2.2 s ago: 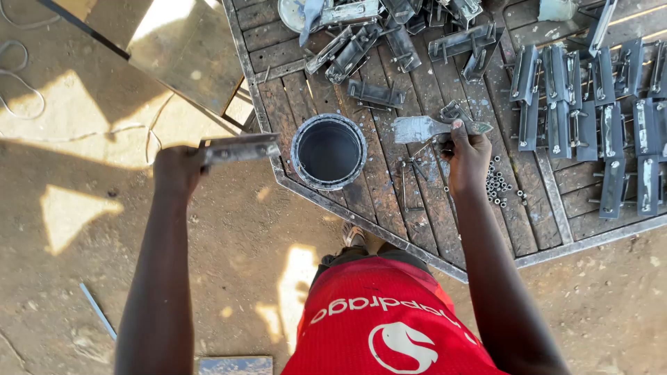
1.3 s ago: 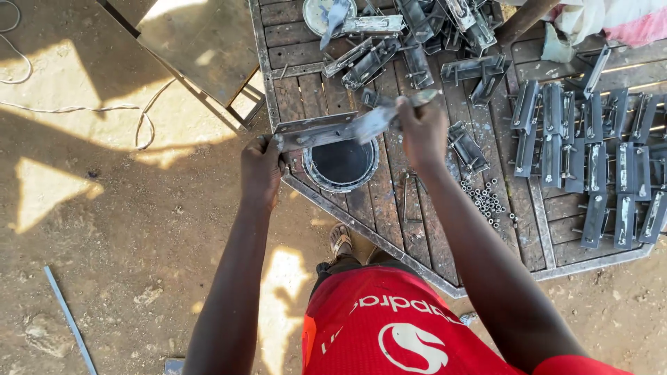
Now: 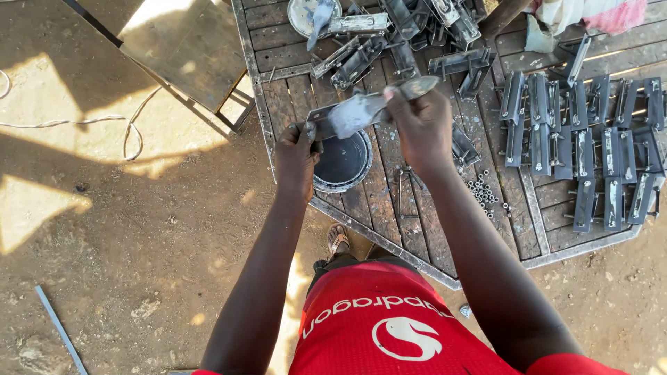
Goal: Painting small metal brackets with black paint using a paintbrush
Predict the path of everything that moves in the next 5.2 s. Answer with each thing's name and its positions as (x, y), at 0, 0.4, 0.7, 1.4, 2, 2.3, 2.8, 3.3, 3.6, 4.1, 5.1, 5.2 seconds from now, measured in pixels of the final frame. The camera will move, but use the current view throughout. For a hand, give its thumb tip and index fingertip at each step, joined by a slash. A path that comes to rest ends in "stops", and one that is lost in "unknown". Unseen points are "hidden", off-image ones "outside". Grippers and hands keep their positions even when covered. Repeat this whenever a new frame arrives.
metal angle bracket: (325, 121) (336, 108) (334, 113) (332, 114) (332, 116) (341, 126) (348, 137) (347, 130) (339, 139) (335, 141) (332, 124) (325, 127)
paintbrush: (377, 103) (376, 113) (380, 105) (405, 114) (413, 119) (405, 125) (364, 131) (411, 119) (362, 129) (350, 134) (437, 102) (439, 104)
left hand: (310, 123)/(318, 132) (302, 118)/(308, 127) (303, 122)/(309, 128) (294, 128)/(299, 130) (295, 132)/(302, 133) (308, 133)/(315, 136) (329, 140)/(335, 141) (313, 146)/(320, 149) (315, 143)/(324, 147) (309, 145)/(319, 150) (299, 138)/(302, 138) (304, 140)/(302, 140)
right hand: (386, 89)/(382, 109) (382, 99)/(382, 109) (395, 95)/(391, 108) (413, 118)/(410, 113) (428, 130)/(425, 120) (410, 131)/(410, 119) (375, 137)/(367, 123) (418, 131)/(417, 119) (368, 140)/(366, 127) (357, 140)/(352, 131) (445, 104)/(447, 95) (446, 106)/(448, 99)

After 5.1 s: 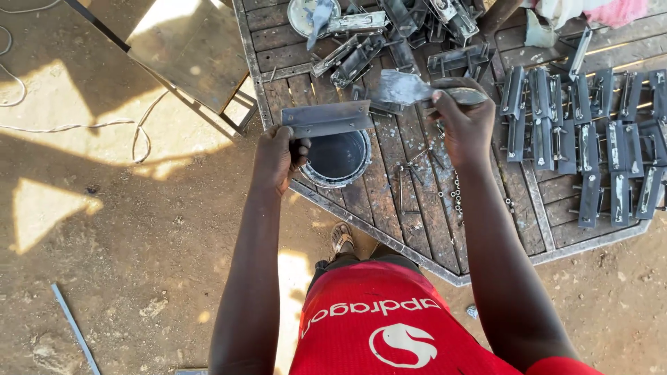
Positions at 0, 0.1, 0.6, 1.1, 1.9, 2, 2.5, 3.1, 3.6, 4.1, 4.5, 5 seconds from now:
metal angle bracket: (326, 119) (319, 122) (214, 151) (232, 168) (311, 142) (312, 135) (312, 137) (308, 125) (308, 114) (317, 113) (324, 115) (341, 120)
paintbrush: (427, 93) (429, 95) (412, 119) (323, 135) (378, 120) (374, 117) (315, 126) (320, 115) (364, 88) (406, 82) (404, 96) (368, 103)
left hand: (294, 132)/(297, 133) (298, 135)/(297, 135) (188, 158)/(198, 152) (200, 193)/(209, 191) (278, 158)/(282, 164) (282, 155)/(286, 161) (292, 155)/(301, 157) (280, 140)/(288, 144) (279, 136)/(285, 140) (284, 135)/(292, 143) (291, 131)/(298, 138) (312, 128)/(321, 136)
right hand: (434, 94)/(436, 86) (436, 96)/(438, 89) (414, 119)/(416, 114) (320, 140)/(323, 137) (384, 126)/(391, 119) (377, 126)/(383, 117) (321, 131)/(325, 117) (330, 123)/(335, 106) (370, 94)/(373, 84) (410, 83)/(414, 78) (408, 103)/(409, 91) (378, 110)/(381, 95)

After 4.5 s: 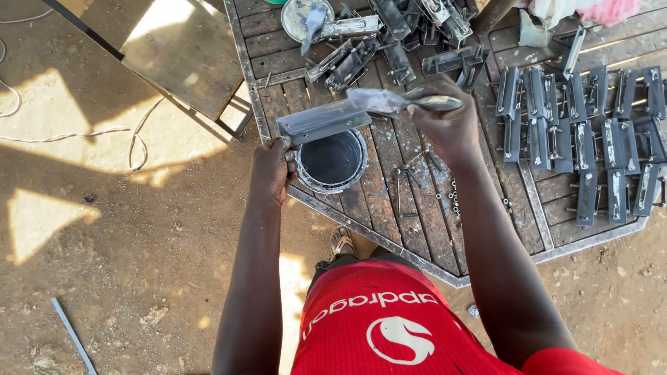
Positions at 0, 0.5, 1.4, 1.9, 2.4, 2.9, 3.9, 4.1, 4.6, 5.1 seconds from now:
metal angle bracket: (323, 122) (340, 126) (354, 135) (350, 147) (325, 131) (346, 137) (341, 114) (344, 117) (348, 132) (360, 126)
paintbrush: (402, 102) (366, 110) (382, 105) (416, 106) (446, 117) (377, 128) (449, 115) (454, 132) (416, 121) (384, 143)
left hand: (290, 138)/(297, 145) (311, 135)/(320, 143) (314, 142)/(319, 145) (315, 147)/(317, 153) (290, 140)/(298, 149) (323, 145)/(328, 152) (304, 132)/(311, 139) (311, 134)/(317, 141) (324, 143)/(332, 149) (330, 139)/(337, 151)
right hand: (406, 109)/(407, 97) (376, 117)/(379, 102) (400, 85)/(401, 85) (435, 86)/(441, 86) (459, 109)/(463, 110) (389, 119)/(391, 116) (467, 103)/(468, 111) (468, 104)/(468, 120) (433, 114)/(428, 112) (398, 146)/(393, 135)

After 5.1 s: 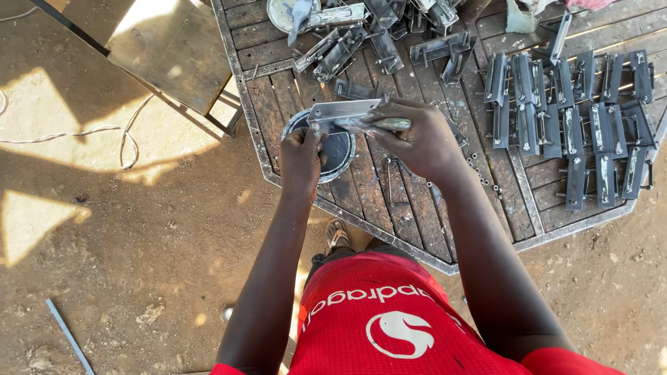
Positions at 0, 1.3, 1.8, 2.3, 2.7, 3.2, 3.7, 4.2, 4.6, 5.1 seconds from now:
metal angle bracket: (345, 111) (339, 115) (337, 107) (330, 107) (337, 108) (342, 101) (343, 104) (352, 106) (342, 103) (347, 116)
paintbrush: (367, 125) (359, 122) (383, 113) (429, 95) (414, 98) (397, 122) (419, 106) (416, 107) (462, 96) (367, 111)
left hand: (315, 126)/(323, 138) (309, 131)/(319, 138) (297, 127)/(310, 130) (291, 124)/(302, 127) (298, 120)/(307, 124) (301, 116)/(312, 119) (303, 124)/(314, 126) (312, 121)/(322, 123) (303, 122)/(313, 124) (318, 127)/(325, 131)
right hand: (380, 128)/(375, 117) (364, 129)/(365, 115) (384, 122)/(383, 113) (444, 84)/(445, 89) (413, 91)/(418, 94) (399, 137)/(404, 127) (423, 106)/(426, 112) (425, 99)/(428, 106) (472, 93)/(470, 95) (370, 122)/(376, 106)

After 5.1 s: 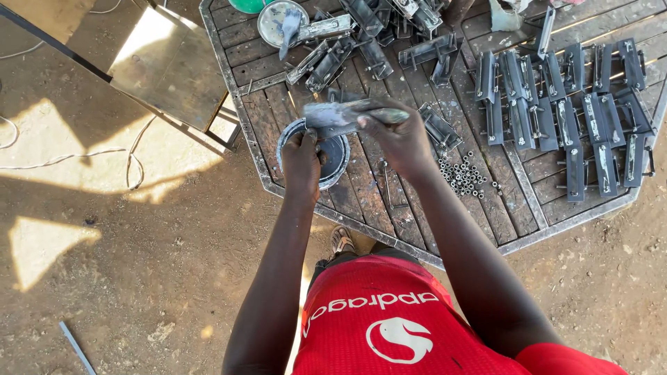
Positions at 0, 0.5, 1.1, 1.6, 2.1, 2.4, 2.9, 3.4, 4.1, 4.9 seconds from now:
metal angle bracket: (339, 123) (336, 115) (335, 125) (397, 152) (415, 140) (399, 123) (430, 144) (429, 152) (435, 166) (406, 159)
paintbrush: (354, 116) (411, 97) (478, 107) (422, 128) (504, 146) (501, 159) (476, 162) (450, 167) (449, 173) (480, 154)
left hand: (311, 135)/(319, 138) (300, 135)/(312, 136) (295, 134)/(307, 133) (356, 149)/(364, 155) (378, 143)/(381, 152) (372, 151)/(375, 157) (408, 153)/(410, 159) (420, 162)/(422, 170) (426, 169)/(426, 170) (381, 160)/(378, 159)
right hand: (359, 126)/(363, 111) (416, 100)/(415, 96) (498, 101)/(498, 111) (439, 107)/(440, 113) (516, 140)/(512, 147) (505, 158)/(498, 159) (432, 175)/(434, 162) (437, 171)/(439, 162) (439, 177)/(441, 170) (514, 132)/(489, 147)

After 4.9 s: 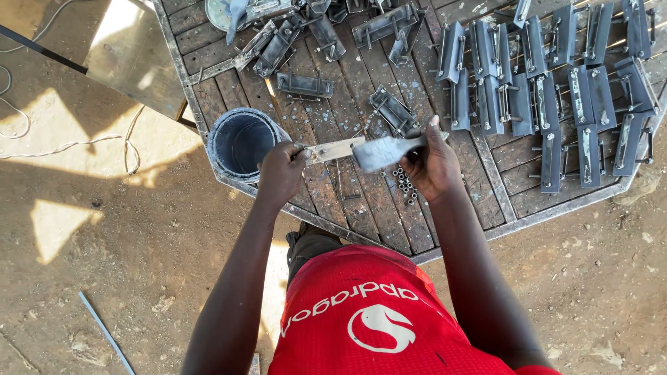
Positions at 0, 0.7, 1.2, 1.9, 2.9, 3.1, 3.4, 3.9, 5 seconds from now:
metal angle bracket: (333, 151) (345, 149) (343, 147) (343, 133) (327, 150) (319, 153) (307, 159) (301, 161) (350, 131)
paintbrush: (399, 148) (425, 128) (388, 133) (437, 113) (439, 144) (385, 156) (360, 136) (362, 140) (386, 120)
left hand: (305, 153)/(305, 151) (311, 146)/(317, 143) (317, 140)/(322, 147) (311, 138)/(315, 142) (301, 179)/(300, 176) (298, 182)/(298, 174) (290, 195)/(289, 189) (286, 190)/(286, 188) (333, 167)/(334, 157)
right hand: (434, 122)/(410, 140) (446, 104)/(445, 115) (412, 111)/(410, 119) (458, 100)/(458, 107) (413, 165)/(421, 153) (383, 179)/(382, 169) (355, 152)/(361, 147) (366, 153)/(369, 143) (370, 129)/(370, 133)

